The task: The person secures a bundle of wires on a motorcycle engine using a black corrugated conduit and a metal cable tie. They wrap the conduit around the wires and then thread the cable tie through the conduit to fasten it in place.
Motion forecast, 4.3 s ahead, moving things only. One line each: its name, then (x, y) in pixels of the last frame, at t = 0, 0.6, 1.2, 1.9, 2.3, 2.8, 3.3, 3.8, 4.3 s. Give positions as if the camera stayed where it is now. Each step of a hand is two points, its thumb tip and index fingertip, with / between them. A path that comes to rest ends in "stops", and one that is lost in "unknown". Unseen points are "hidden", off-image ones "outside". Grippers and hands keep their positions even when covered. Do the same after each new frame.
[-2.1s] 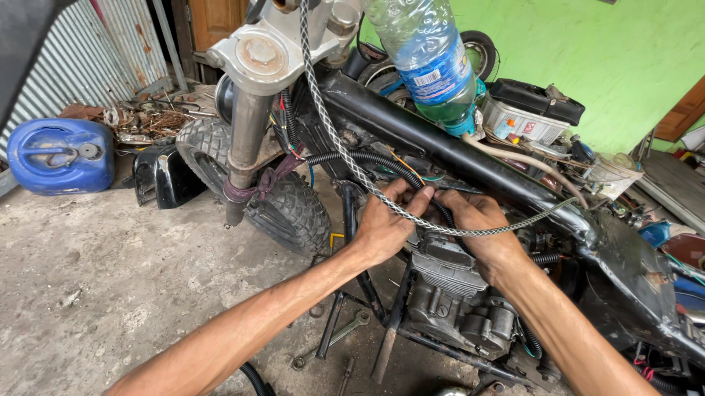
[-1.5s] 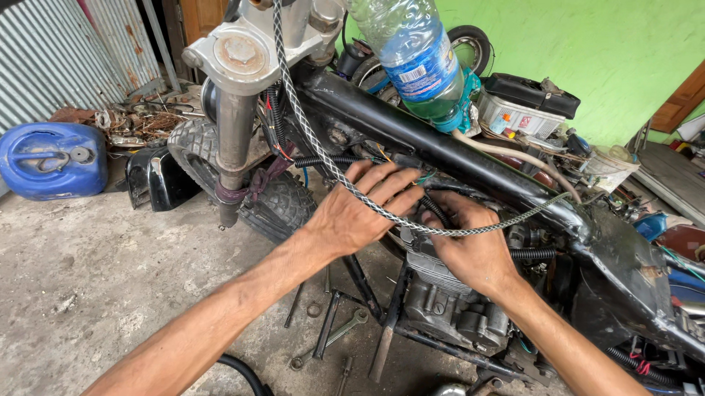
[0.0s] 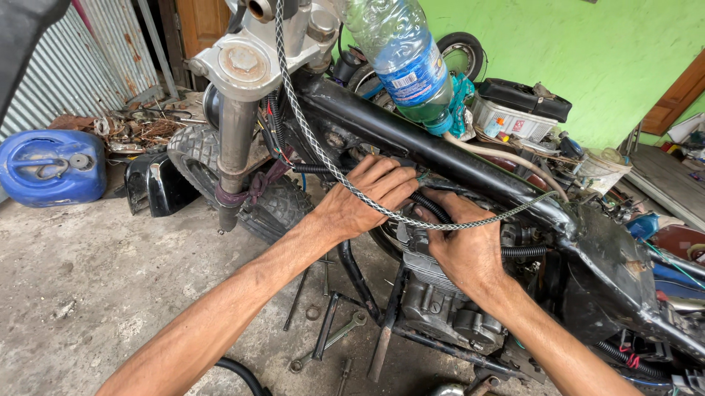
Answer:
left hand: (415, 194)/(416, 183) (410, 182)/(413, 174) (406, 181)/(412, 172) (413, 189)/(417, 177) (408, 188)/(408, 173) (401, 184)/(406, 175) (404, 183)/(410, 175) (402, 186)/(403, 172) (403, 181)/(404, 169)

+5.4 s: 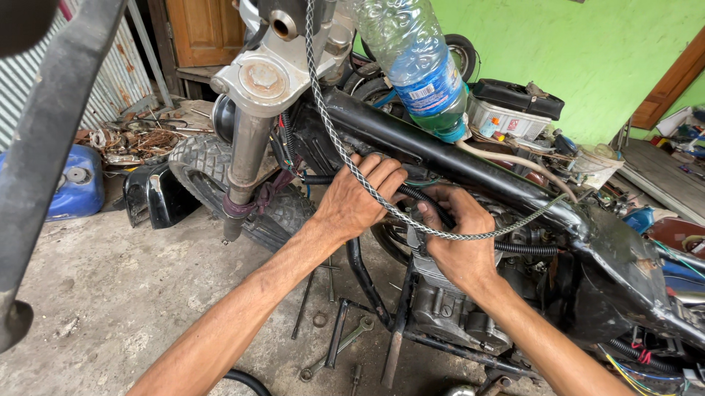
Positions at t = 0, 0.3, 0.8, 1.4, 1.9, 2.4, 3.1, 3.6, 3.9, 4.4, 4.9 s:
left hand: (409, 190)/(405, 174) (406, 186)/(405, 175) (408, 196)/(408, 177) (402, 191)/(403, 177) (398, 185)/(402, 180) stops
right hand: (420, 202)/(425, 190) (415, 194)/(422, 186) (414, 202)/(421, 191) (416, 203)/(422, 190) (415, 202)/(420, 189) (415, 206)/(419, 192) (415, 206)/(420, 193) (412, 203)/(417, 189) (412, 203)/(416, 188) (412, 203)/(409, 185) (408, 201)/(407, 184)

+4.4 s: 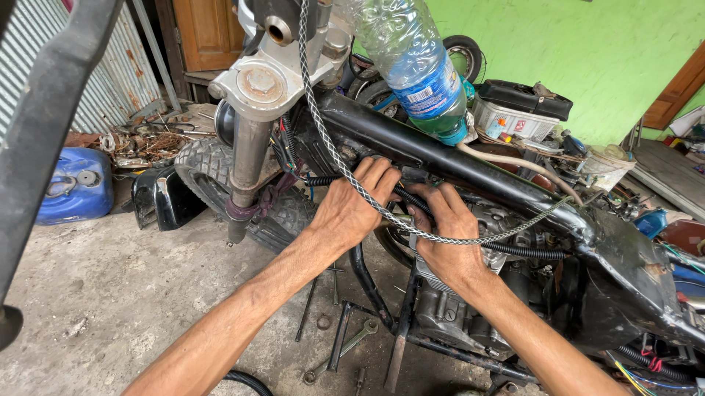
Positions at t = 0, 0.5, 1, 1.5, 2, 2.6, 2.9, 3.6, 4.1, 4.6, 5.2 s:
black corrugated wire conduit: (412, 198) (415, 199) (414, 197) (415, 198) (416, 199) (417, 200) (419, 201) (418, 200) (404, 199) (412, 201) (418, 215)
left hand: (396, 192)/(395, 182) (395, 190)/(399, 185) (395, 185)/(400, 180) (395, 184)/(403, 178) (396, 185)/(398, 181) (393, 188)/(403, 184) (394, 190)/(404, 188) (399, 186)/(407, 183) (384, 200)/(384, 198) (395, 199)/(395, 196) (399, 211)/(399, 206)
right hand: (413, 205)/(410, 188) (409, 203)/(408, 186) (407, 201)/(407, 183) (411, 202)/(409, 188) (410, 201)/(409, 188) (408, 202)/(408, 188) (408, 201)/(408, 185) (409, 202)/(410, 186) (405, 209)/(413, 198) (419, 212)/(425, 200) (428, 234)/(432, 226)

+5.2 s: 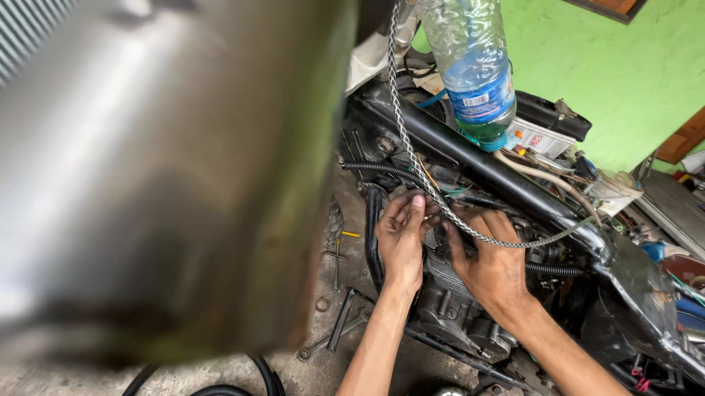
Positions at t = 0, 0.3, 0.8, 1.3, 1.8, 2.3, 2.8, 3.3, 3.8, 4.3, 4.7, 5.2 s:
black corrugated wire conduit: (443, 204) (444, 200) (437, 196) (451, 204) (458, 200) (447, 196) (429, 185) (441, 193) stops
left hand: (423, 199)/(423, 194) (426, 192)/(425, 185) (415, 193)/(419, 192) (412, 188)/(425, 185) (426, 187)/(435, 177) (420, 190)/(423, 189) (407, 190)/(409, 172) (426, 179)/(430, 179) (430, 179)/(433, 176) (430, 180)/(441, 175) stops
right hand: (450, 223)/(455, 216) (441, 218)/(454, 208) (447, 220)/(451, 206) (475, 207)/(475, 203) (452, 208)/(461, 196) (439, 207)/(446, 187) (435, 194)/(435, 182) (435, 199)/(443, 187) (439, 197)/(442, 187) stops

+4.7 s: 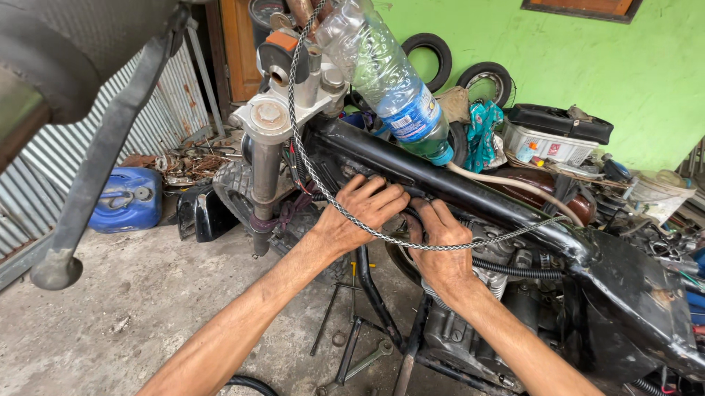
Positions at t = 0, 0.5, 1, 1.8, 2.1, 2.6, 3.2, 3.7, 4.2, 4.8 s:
left hand: (392, 203)/(405, 199) (394, 201)/(403, 198) (395, 199)/(403, 199) (395, 200)/(406, 194) (398, 201)/(399, 195) (393, 202)/(392, 192) (394, 207)/(391, 194) (398, 208)/(405, 194) (403, 208)/(412, 194) (403, 211)/(404, 198)

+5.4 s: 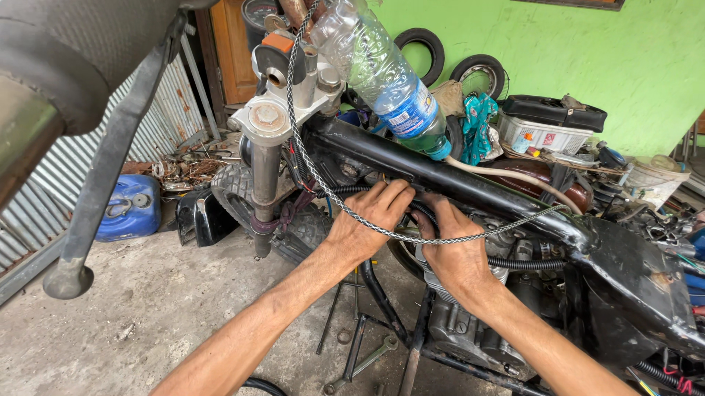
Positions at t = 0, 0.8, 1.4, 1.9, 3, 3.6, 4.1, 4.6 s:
left hand: (403, 202)/(410, 195) (406, 204)/(412, 195) (406, 203)/(419, 196) (406, 201)/(413, 194) (412, 206)/(421, 195) (419, 209)/(427, 200) (404, 204)/(408, 195) (390, 198)/(395, 189)
right hand: (413, 212)/(420, 196) (414, 214)/(430, 207) (418, 215)/(430, 206) (416, 211)/(418, 200) (428, 215)/(432, 204) (431, 218)/(437, 210) (429, 214)/(432, 204) (422, 215)/(424, 201)

